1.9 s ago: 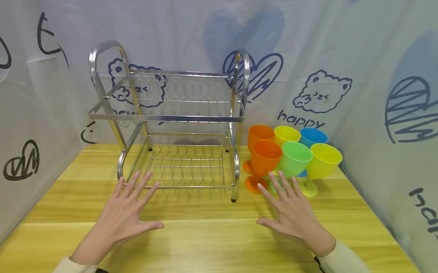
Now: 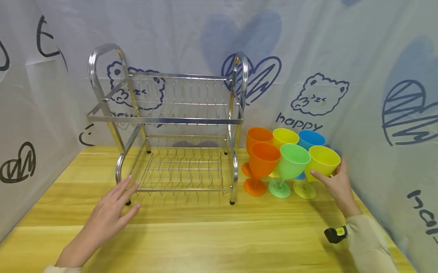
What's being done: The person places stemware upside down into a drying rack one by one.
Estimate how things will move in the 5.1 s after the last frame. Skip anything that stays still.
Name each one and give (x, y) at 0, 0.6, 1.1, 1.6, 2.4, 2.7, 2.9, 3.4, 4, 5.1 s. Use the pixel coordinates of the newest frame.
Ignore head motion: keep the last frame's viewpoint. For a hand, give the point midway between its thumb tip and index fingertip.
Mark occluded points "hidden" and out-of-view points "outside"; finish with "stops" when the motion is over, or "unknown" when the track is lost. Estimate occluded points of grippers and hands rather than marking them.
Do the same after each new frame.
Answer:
yellow plastic goblet: (319, 167) (321, 167) (332, 164) (321, 163) (266, 182) (249, 192) (238, 197) (225, 205) (223, 209) (220, 177)
left hand: (144, 192) (140, 191) (149, 195) (154, 192) (174, 194) (187, 195) (197, 194) (210, 197) (214, 203) (195, 178)
right hand: (317, 160) (316, 165) (329, 161) (315, 159) (262, 179) (245, 188) (234, 194) (221, 201) (219, 204) (237, 191)

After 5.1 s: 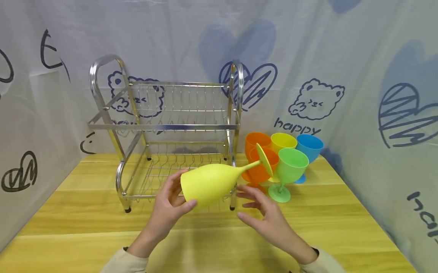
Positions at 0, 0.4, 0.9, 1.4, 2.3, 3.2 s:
yellow plastic goblet: (218, 181) (226, 188) (226, 189) (230, 183) (247, 125) (190, 71)
left hand: (193, 183) (202, 187) (204, 187) (191, 178) (80, 116) (110, 110)
right hand: (235, 196) (237, 185) (230, 184) (231, 178) (245, 123) (193, 73)

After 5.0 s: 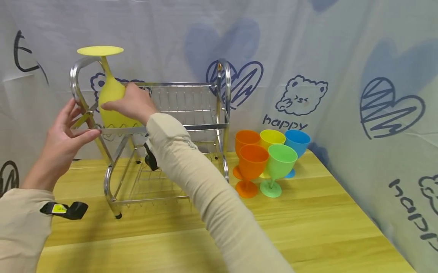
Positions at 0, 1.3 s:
left hand: (94, 116) (90, 123)
right hand: (116, 105) (128, 62)

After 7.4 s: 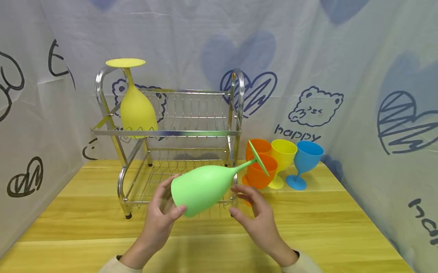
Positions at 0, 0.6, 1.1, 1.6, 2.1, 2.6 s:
green plastic goblet: (209, 186) (216, 190) (219, 189) (238, 158) (237, 112) (216, 89)
left hand: (185, 188) (191, 188) (190, 184) (113, 142) (97, 104) (113, 111)
right hand: (229, 193) (224, 183) (226, 179) (244, 149) (244, 107) (222, 83)

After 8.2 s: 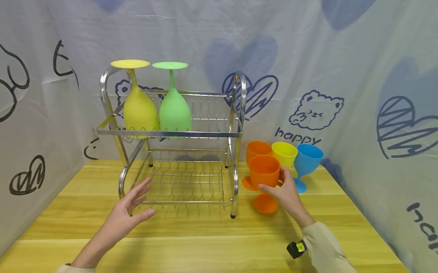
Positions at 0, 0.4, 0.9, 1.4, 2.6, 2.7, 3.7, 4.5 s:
orange plastic goblet: (264, 177) (256, 183) (234, 198) (216, 213) (207, 183) (206, 182) (217, 181) (223, 98)
left hand: (156, 190) (162, 189) (182, 193) (202, 201) (183, 183) (182, 182) (182, 176) (92, 110)
right hand: (264, 172) (253, 179) (229, 196) (212, 209) (224, 200) (224, 197) (222, 177) (223, 98)

